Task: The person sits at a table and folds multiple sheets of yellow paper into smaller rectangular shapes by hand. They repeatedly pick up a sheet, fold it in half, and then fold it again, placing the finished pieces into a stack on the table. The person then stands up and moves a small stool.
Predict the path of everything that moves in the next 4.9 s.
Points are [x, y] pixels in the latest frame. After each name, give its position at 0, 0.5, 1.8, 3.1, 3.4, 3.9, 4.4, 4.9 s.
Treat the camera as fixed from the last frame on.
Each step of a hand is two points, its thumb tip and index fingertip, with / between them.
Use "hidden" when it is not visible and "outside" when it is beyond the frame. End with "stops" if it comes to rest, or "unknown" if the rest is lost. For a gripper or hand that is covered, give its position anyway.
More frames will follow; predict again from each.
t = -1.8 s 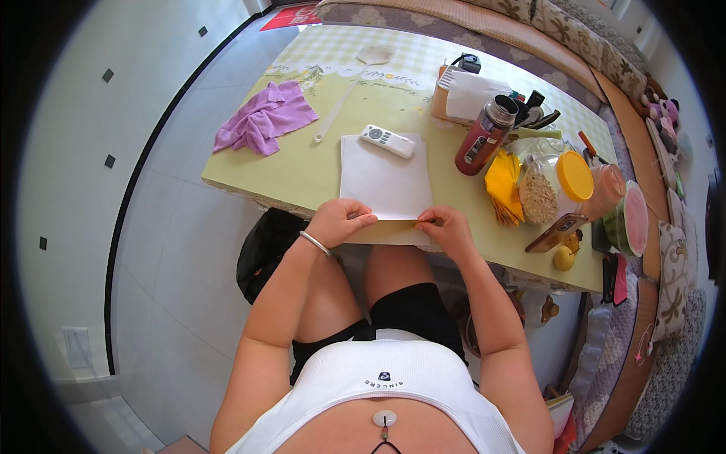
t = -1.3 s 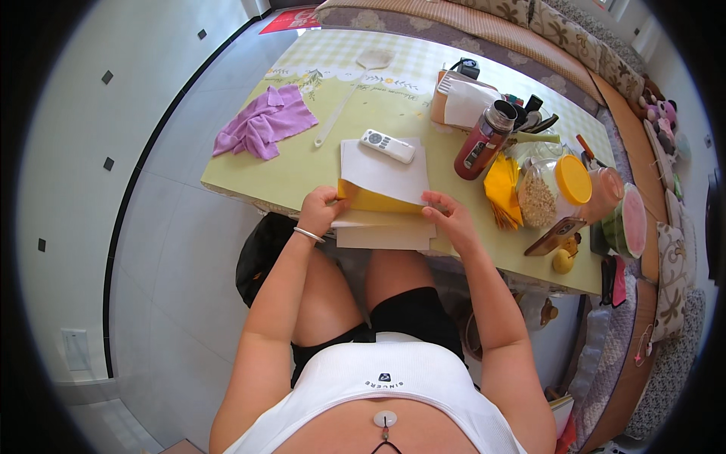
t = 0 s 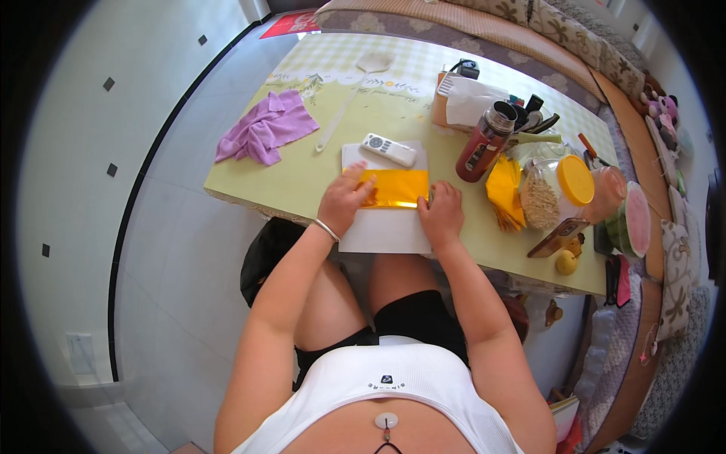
gold foil paper sheet with white back: [388, 190] [382, 194] [381, 194] [382, 200] [383, 198] [380, 201] [393, 178] [378, 220]
left hand: [360, 193]/[370, 177] [380, 248]/[375, 205] [343, 193]/[343, 193] [348, 207]/[349, 194] [358, 216]/[378, 204] [363, 223]/[352, 213] [383, 191]/[381, 194] [356, 209]/[365, 210]
right hand: [423, 199]/[433, 191] [392, 238]/[401, 200] [420, 185]/[421, 180] [420, 203]/[426, 200] [384, 232]/[383, 203] [409, 212]/[409, 201] [415, 200]/[416, 168] [414, 238]/[412, 234]

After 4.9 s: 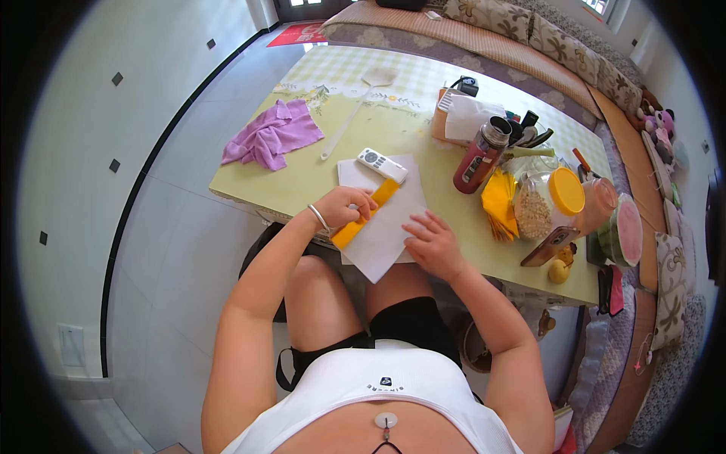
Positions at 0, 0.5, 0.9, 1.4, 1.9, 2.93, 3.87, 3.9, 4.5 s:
gold foil paper sheet with white back: [378, 227] [384, 218] [383, 217] [381, 220] [375, 209] [381, 210] [366, 205] stops
left hand: [357, 215]/[366, 217] [369, 246]/[366, 239] [361, 229]/[360, 223] [354, 224]/[350, 224] [391, 249]/[382, 210] [377, 257]/[374, 213] [374, 231]/[373, 227] [377, 231]/[374, 227] [374, 222]/[367, 228]
right hand: [412, 245]/[410, 241] [394, 243]/[396, 240] [403, 224]/[407, 221] [401, 211]/[409, 210] [394, 197]/[402, 193] [390, 240]/[398, 203] [398, 229]/[405, 224] [398, 227]/[405, 222] [381, 251]/[383, 218]

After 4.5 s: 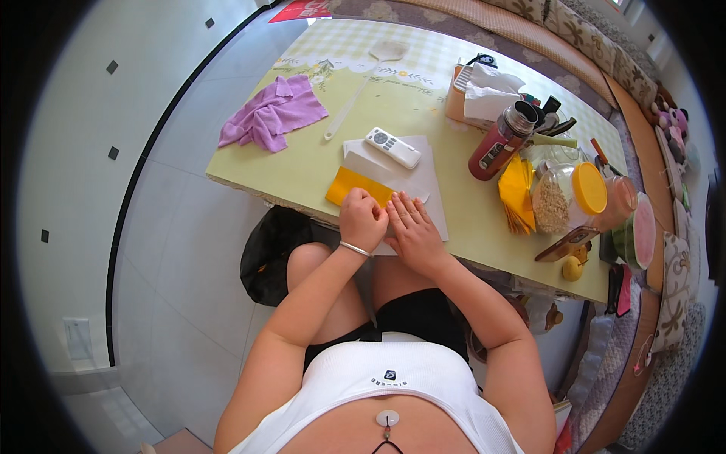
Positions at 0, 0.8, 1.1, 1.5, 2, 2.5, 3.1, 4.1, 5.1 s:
gold foil paper sheet with white back: [370, 187] [379, 210] [391, 211] [389, 208] [389, 208] [388, 208] [395, 212] [399, 224] [403, 227]
left hand: [382, 208]/[373, 215] [350, 225]/[358, 218] [366, 236]/[376, 227] [364, 212]/[360, 207] [371, 208]/[363, 206] [370, 216]/[372, 210] [377, 201]/[372, 182] [359, 223]/[362, 214] [364, 239]/[364, 235]
right hand: [388, 240]/[391, 204] [408, 243]/[395, 223] [395, 240]/[398, 228] [390, 225]/[398, 224] [393, 223]/[394, 206] [391, 224]/[390, 201] [421, 193]/[413, 167] [438, 226]/[435, 213] [440, 225]/[437, 221]

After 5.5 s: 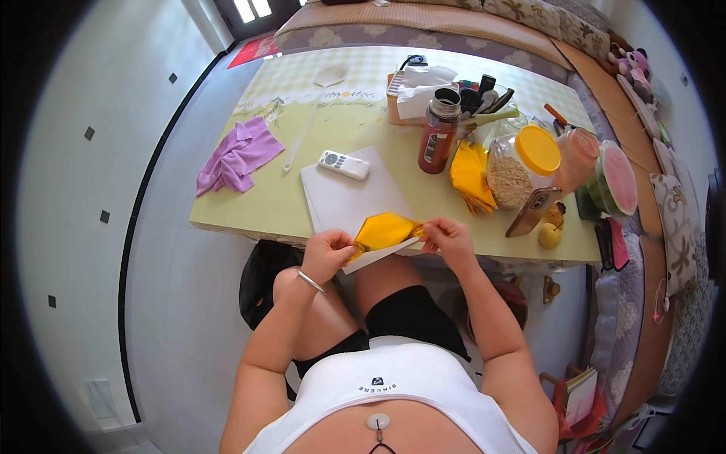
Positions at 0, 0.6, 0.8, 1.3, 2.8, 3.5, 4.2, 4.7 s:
gold foil paper sheet with white back: [386, 233] [468, 175] [469, 172] [474, 165] [471, 170] stops
left hand: [354, 248]/[352, 248] [465, 197]/[467, 200] [469, 191]/[468, 202] [466, 181]/[463, 188] [347, 241]/[343, 231] [324, 225]/[318, 232] [324, 220]/[315, 218] [363, 254]/[353, 212]
right hand: [425, 225]/[421, 228] [485, 224]/[474, 233] [483, 225]/[472, 235] [478, 226]/[471, 233] [399, 214]/[397, 204] [395, 203]/[405, 207] [393, 199]/[404, 205] [359, 239]/[357, 208]

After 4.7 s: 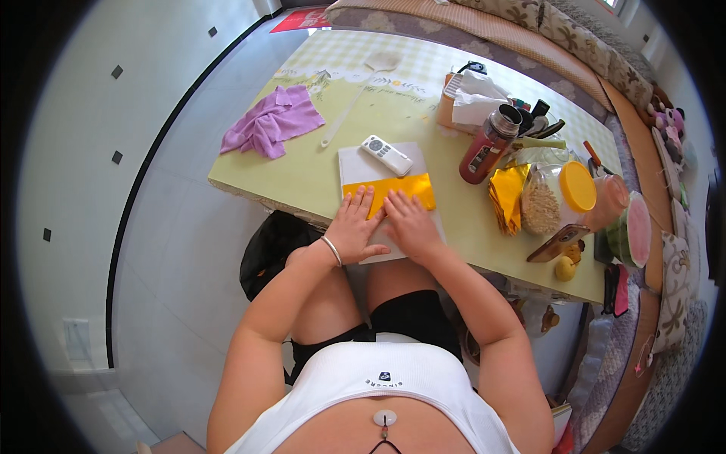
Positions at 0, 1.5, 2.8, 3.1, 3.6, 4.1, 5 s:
gold foil paper sheet with white back: [388, 195] [386, 202] [389, 206] [389, 206] [386, 209] [387, 200] [378, 225]
left hand: [386, 247]/[384, 203] [346, 199]/[347, 191] [356, 217]/[346, 220] [369, 219]/[380, 207] [339, 235]/[350, 214] [356, 218]/[353, 216] [356, 204]/[375, 207]
right hand: [384, 231]/[388, 200] [423, 194]/[427, 182] [428, 205]/[434, 207] [422, 201]/[427, 186] [423, 225]/[426, 199] [418, 211]/[415, 200] [418, 239]/[415, 233]

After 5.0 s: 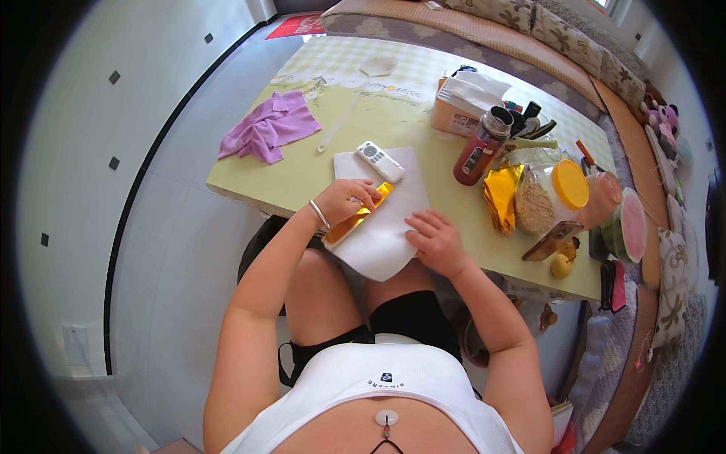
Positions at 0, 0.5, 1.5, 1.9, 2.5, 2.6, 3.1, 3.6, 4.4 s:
gold foil paper sheet with white back: [375, 227] [391, 216] [384, 220] [386, 218] stops
left hand: [354, 206]/[372, 209] [373, 248]/[377, 229] [350, 252]/[359, 242] [359, 248]/[356, 239] [361, 215]/[352, 219] [360, 213]/[351, 219] [370, 227]/[362, 202] [401, 265]/[397, 220] [356, 233]/[361, 212]
right hand: [416, 240]/[413, 234] [407, 250]/[402, 237] [410, 249]/[407, 246] [411, 248]/[412, 246] [418, 209]/[430, 213] [415, 206]/[427, 209] [415, 206]/[426, 208] [425, 209]/[434, 209] [418, 243]/[416, 217]

